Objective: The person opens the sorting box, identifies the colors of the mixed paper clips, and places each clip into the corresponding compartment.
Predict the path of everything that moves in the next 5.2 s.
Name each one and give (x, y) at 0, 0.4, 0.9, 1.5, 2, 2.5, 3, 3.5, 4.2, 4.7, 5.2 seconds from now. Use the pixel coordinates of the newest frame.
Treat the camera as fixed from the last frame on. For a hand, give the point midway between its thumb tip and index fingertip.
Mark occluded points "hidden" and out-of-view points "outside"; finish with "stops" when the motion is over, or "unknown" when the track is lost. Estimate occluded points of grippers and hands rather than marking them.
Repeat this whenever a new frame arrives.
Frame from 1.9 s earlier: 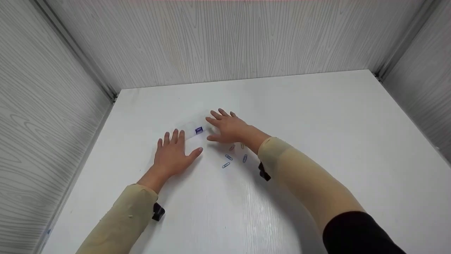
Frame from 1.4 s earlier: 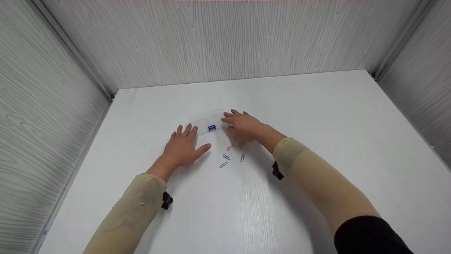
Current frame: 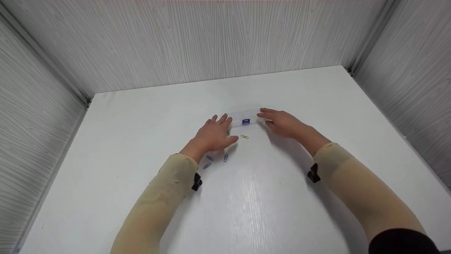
left hand: (232, 124) (232, 124) (233, 122) (242, 116) (243, 119) (242, 121) (242, 120) (242, 124) (237, 115) (234, 115) (234, 113)

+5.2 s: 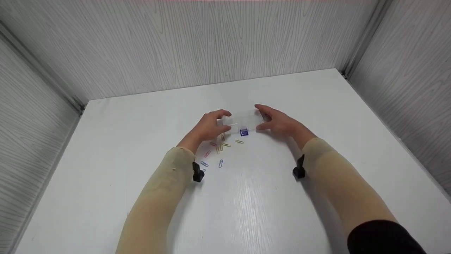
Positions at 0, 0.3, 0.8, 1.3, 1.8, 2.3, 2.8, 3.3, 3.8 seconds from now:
left hand: (228, 118) (228, 117) (225, 113) (224, 109) (223, 106) (224, 105) (222, 98) (220, 98) (220, 105)

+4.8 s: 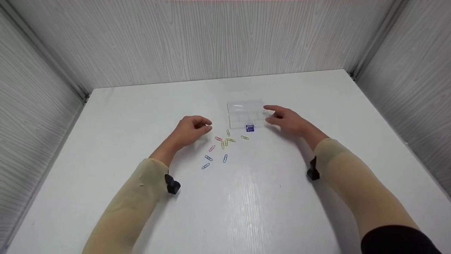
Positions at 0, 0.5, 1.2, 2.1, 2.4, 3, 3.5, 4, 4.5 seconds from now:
blue paper clip: (206, 166) (206, 166) (207, 166) (207, 168) (207, 169) (207, 168) (219, 131) (232, 110) (233, 110)
left hand: (209, 123) (204, 149) (201, 164) (203, 165) (202, 166) (202, 164) (213, 129) (226, 107) (228, 107)

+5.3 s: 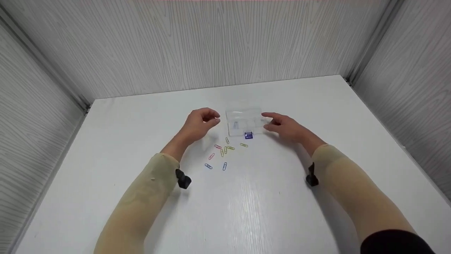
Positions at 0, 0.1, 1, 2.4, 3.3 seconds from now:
left hand: (217, 116) (215, 118) (207, 154) (205, 163) (204, 162)

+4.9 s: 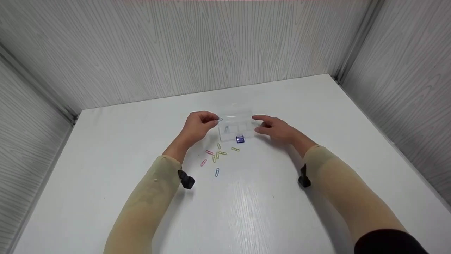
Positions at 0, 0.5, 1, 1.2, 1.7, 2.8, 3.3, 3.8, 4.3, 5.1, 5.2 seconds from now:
blue paper clip: (221, 120) (222, 121) (221, 130) stops
left hand: (215, 117) (217, 117) (218, 118) (216, 118) (215, 139) (214, 166) (215, 168) stops

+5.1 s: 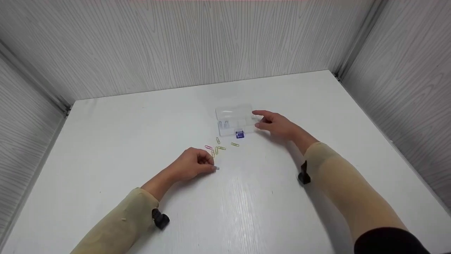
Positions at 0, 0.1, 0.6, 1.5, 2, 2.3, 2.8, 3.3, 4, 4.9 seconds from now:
blue paper clip: (216, 168) (216, 168) (218, 151) (218, 118) (220, 115) (222, 116) (224, 122) stops
left hand: (211, 165) (211, 165) (213, 148) (213, 114) (214, 111) (216, 112) (216, 111) (209, 114) (202, 137) (199, 152)

